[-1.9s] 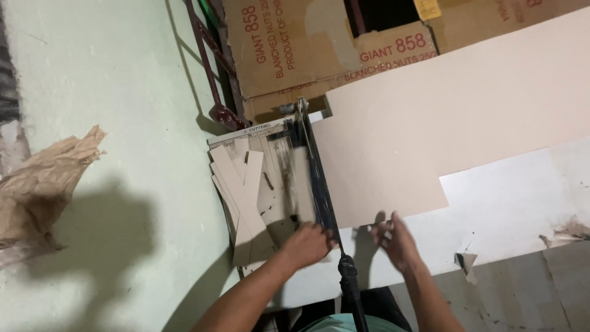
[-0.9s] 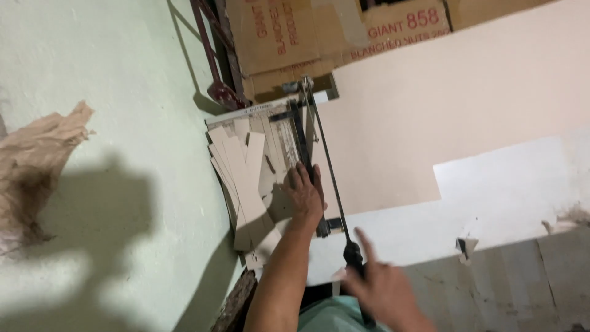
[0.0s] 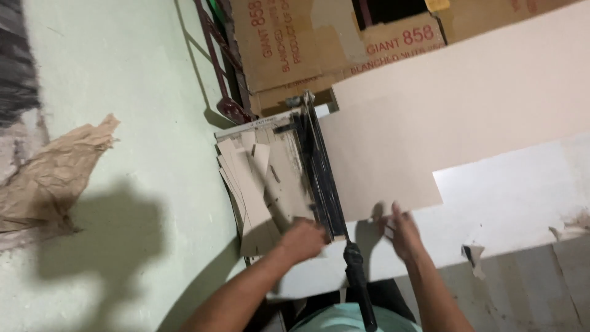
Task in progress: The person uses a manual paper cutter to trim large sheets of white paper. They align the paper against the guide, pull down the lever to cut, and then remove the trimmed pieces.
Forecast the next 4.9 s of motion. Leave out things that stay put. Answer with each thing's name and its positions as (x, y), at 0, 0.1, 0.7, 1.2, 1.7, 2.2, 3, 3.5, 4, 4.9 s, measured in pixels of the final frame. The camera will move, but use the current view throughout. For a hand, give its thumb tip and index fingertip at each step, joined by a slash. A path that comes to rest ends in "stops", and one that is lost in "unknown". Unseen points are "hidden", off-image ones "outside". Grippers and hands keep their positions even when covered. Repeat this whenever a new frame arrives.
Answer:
short beige paper sheet: (378, 157) (386, 162) (362, 156) (369, 158) (369, 158) (369, 158) (354, 161) (362, 159) (362, 159) (347, 163)
beige paper strip: (279, 192) (254, 195) hidden hidden hidden hidden hidden hidden hidden hidden
beige paper strip: hidden hidden hidden hidden hidden hidden hidden (323, 165) (315, 189) hidden
left hand: (313, 239)/(314, 242) (280, 240)/(286, 240) (328, 208)/(317, 172) (326, 209)/(316, 173) (326, 209)/(317, 174) (330, 235)/(328, 231) (328, 209)/(318, 173) (328, 208)/(318, 173) (334, 242)/(326, 245) (327, 209)/(315, 173)
right hand: (391, 205)/(394, 211) (400, 204)/(407, 213) (370, 213)/(369, 223) (349, 277)/(354, 243) (349, 282)/(354, 246) (397, 215)/(408, 216) (376, 214)/(374, 228) (350, 272)/(356, 241) (398, 210)/(421, 193) (382, 212)/(389, 195)

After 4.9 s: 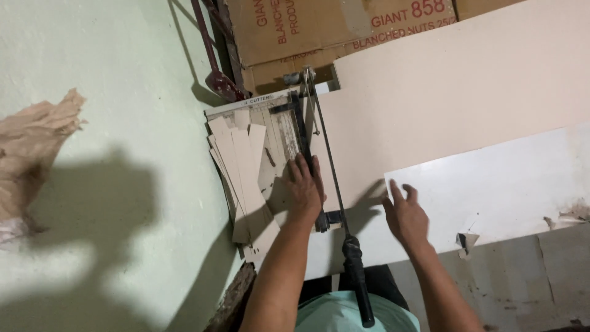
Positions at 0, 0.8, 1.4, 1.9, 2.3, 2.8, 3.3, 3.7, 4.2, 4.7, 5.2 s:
short beige paper sheet: (348, 150) (351, 155) (351, 155) (341, 170) (339, 159) (349, 158) (349, 158) (340, 174) (330, 159) stops
beige paper strip: hidden (319, 159) (244, 179) hidden hidden hidden hidden hidden hidden hidden hidden
beige paper strip: hidden hidden hidden hidden hidden (323, 161) (319, 162) (245, 179) hidden hidden hidden
left hand: (324, 197)/(312, 159) (320, 184)/(326, 184) (271, 223)/(279, 217) (304, 199)/(307, 175) (327, 201)/(317, 161) (324, 204)/(316, 162) (320, 195)/(326, 199) (273, 230)/(278, 223) (330, 198)/(316, 163) (325, 198)/(314, 160) (321, 199)/(314, 159)
right hand: (383, 203)/(390, 184) (363, 247)/(365, 227) (381, 199)/(385, 181) (374, 208)/(373, 188) (373, 198)/(371, 178) (342, 259)/(351, 231) (369, 211)/(379, 199) (369, 213)/(366, 197) (357, 196)/(353, 184) (355, 199)/(351, 178) (357, 206)/(355, 191)

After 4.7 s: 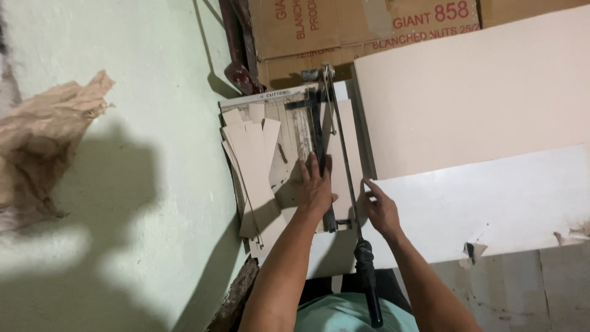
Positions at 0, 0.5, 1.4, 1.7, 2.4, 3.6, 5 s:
short beige paper sheet: (344, 160) (343, 157) (350, 161) (353, 154) (347, 153) (348, 152) (358, 166)
beige paper strip: hidden hidden hidden (326, 170) (259, 170) hidden hidden
left hand: (336, 198)/(328, 159) (332, 199)/(328, 158) (327, 194)/(343, 163) (329, 234)/(332, 233) (283, 227)/(298, 216) (303, 239)/(314, 228) (325, 232)/(322, 223)
right hand: (367, 201)/(364, 179) (370, 209)/(369, 194) (354, 273)/(369, 234) (360, 203)/(376, 198) (357, 196)/(364, 190) (354, 194)/(350, 192) (356, 212)/(354, 216)

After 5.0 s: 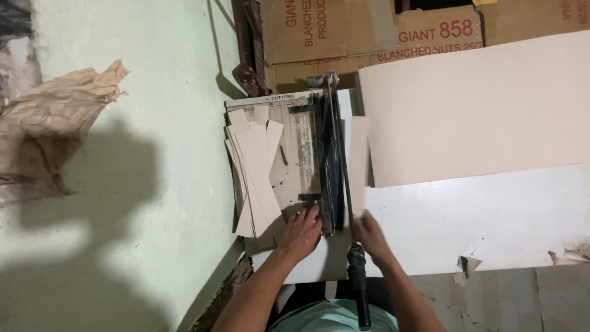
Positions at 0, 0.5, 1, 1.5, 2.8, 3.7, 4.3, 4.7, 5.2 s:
short beige paper sheet: (358, 170) (338, 161) (336, 158) (336, 161) (279, 165) hidden hidden hidden hidden
stack of long beige sheets: (479, 111) (479, 111) (479, 111) (479, 111) (479, 111) (479, 111) (490, 95) (479, 86) (469, 81)
left hand: (320, 232)/(318, 224) (325, 210)/(325, 201) (330, 191)/(330, 160) (328, 196)/(328, 156) (307, 219)/(305, 218) (303, 210)/(310, 197) (365, 198)/(360, 174) (388, 175)/(370, 174) (373, 177)/(360, 175)
right hand: (353, 215)/(351, 219) (343, 187)/(350, 183) (340, 178)/(345, 176) (361, 201)/(362, 192) (415, 196)/(427, 198) (444, 161)/(454, 183) (458, 143)/(447, 171) (458, 134)/(447, 167) (444, 143)/(437, 171)

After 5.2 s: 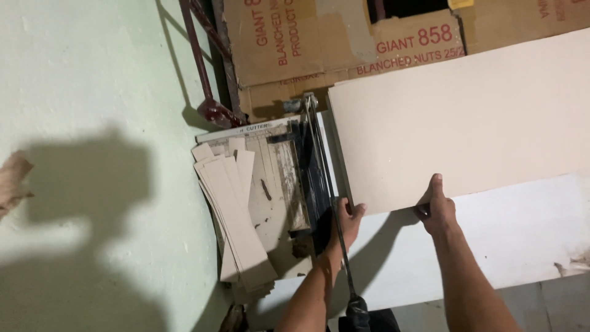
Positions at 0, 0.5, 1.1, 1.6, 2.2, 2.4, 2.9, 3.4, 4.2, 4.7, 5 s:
paper cutter lever with black handle: (348, 271) (348, 271) (348, 271) (348, 271) (348, 271) (348, 271) (348, 271) (348, 271) (343, 260) (347, 265) (347, 265)
long beige paper sheet: hidden (485, 127) (489, 127) (483, 192) (463, 176) (461, 183) (458, 170) (460, 172) (469, 167) (481, 155) (474, 191)
stack of long beige sheets: (466, 124) (482, 132) stops
beige paper strip: hidden hidden hidden hidden hidden hidden hidden hidden hidden (277, 197) (234, 205)
left hand: (364, 203)/(350, 199) (372, 221)/(352, 199) (375, 219)/(374, 223) (306, 260)/(309, 257) (323, 235)/(307, 206) (324, 231)/(309, 199) (325, 236)/(315, 194) (321, 236)/(314, 195) (317, 236)/(318, 193) (308, 263)/(301, 266) (273, 262)/(278, 257)
right hand: (436, 168)/(432, 194) (425, 185)/(434, 202) (426, 197)/(424, 207) (407, 260)/(406, 290) (372, 238)/(370, 242) (374, 247)/(370, 256) (371, 237)/(367, 246) (368, 242)/(368, 262) (343, 326)/(364, 285) (416, 226)/(420, 233) (404, 260)/(409, 265)

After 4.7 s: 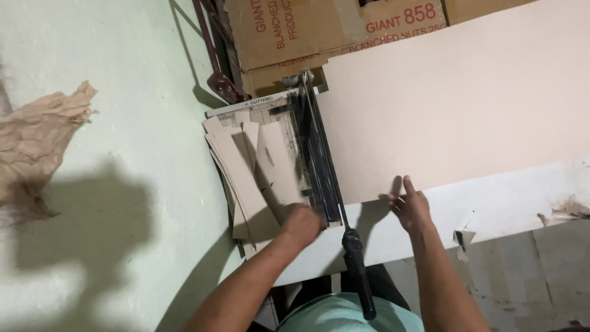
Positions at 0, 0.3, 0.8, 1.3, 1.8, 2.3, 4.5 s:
long beige paper sheet: (459, 113) (454, 144) (443, 130) (440, 125) (459, 122) stops
beige paper strip: (281, 168) (243, 171) hidden hidden hidden hidden hidden
left hand: (312, 225)/(306, 229) (280, 220)/(284, 216) (328, 191)/(317, 156) (323, 193)/(314, 156) (317, 194)/(314, 155) (318, 184)/(329, 190) (311, 233)/(309, 237)
right hand: (406, 181)/(411, 191) (397, 214)/(403, 219) (383, 200)/(384, 203) (379, 193)/(378, 197) (344, 259)/(349, 228) (380, 214)/(375, 216) (400, 188)/(394, 203)

